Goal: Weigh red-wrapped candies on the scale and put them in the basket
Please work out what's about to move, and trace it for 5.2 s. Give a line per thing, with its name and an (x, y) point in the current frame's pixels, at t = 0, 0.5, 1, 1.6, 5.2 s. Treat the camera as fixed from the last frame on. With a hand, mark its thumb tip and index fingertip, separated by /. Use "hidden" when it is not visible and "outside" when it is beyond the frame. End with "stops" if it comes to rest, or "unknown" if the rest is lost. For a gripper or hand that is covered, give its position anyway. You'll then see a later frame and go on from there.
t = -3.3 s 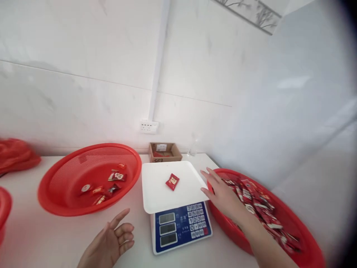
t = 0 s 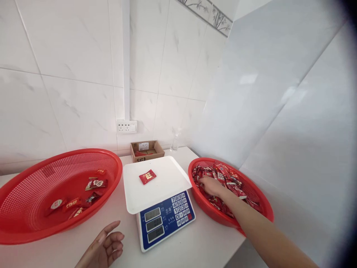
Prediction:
large red candy packet with black and white lettering: hidden hidden (196, 167) (157, 176) (157, 183)

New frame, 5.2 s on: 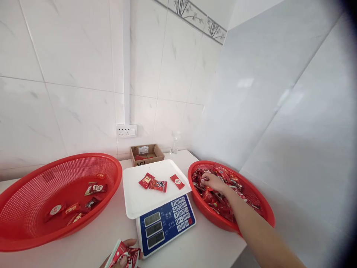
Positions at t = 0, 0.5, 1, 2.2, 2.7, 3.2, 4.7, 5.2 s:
small red and white candy: (204, 181) (199, 170) (157, 175) stops
right hand: (203, 183)/(202, 181) (202, 165)/(201, 166) (170, 172)/(169, 167) (162, 181)/(161, 181) (203, 170)/(201, 169) unknown

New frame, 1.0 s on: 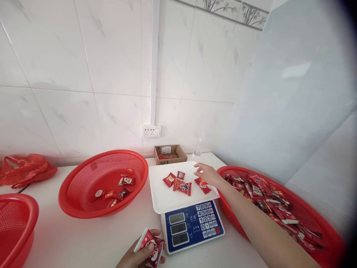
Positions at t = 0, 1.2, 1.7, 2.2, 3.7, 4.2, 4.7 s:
red candy packet with white edges: (146, 243) hidden (146, 243) (148, 243) (149, 249) (149, 247) (154, 259)
dark red candy packet with gold lettering: (157, 252) hidden (157, 251) (158, 252) hidden hidden (163, 265)
right hand: (194, 173)/(193, 168) (186, 182)/(185, 181) (233, 176)/(231, 174) unknown

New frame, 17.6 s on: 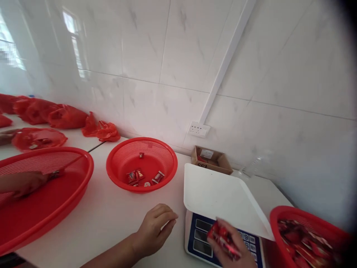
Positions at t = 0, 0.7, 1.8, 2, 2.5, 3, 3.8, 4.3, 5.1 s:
red candy packet with white edges: hidden (235, 190) (244, 194) stops
bunch of red-wrapped candies: hidden hidden hidden hidden hidden hidden (258, 200) (244, 195) (247, 191)
left hand: (173, 220)/(180, 219) (172, 223)/(178, 226) (174, 228)/(178, 227) (176, 232)/(179, 229) (176, 231)/(179, 227) (177, 231)/(179, 229) stops

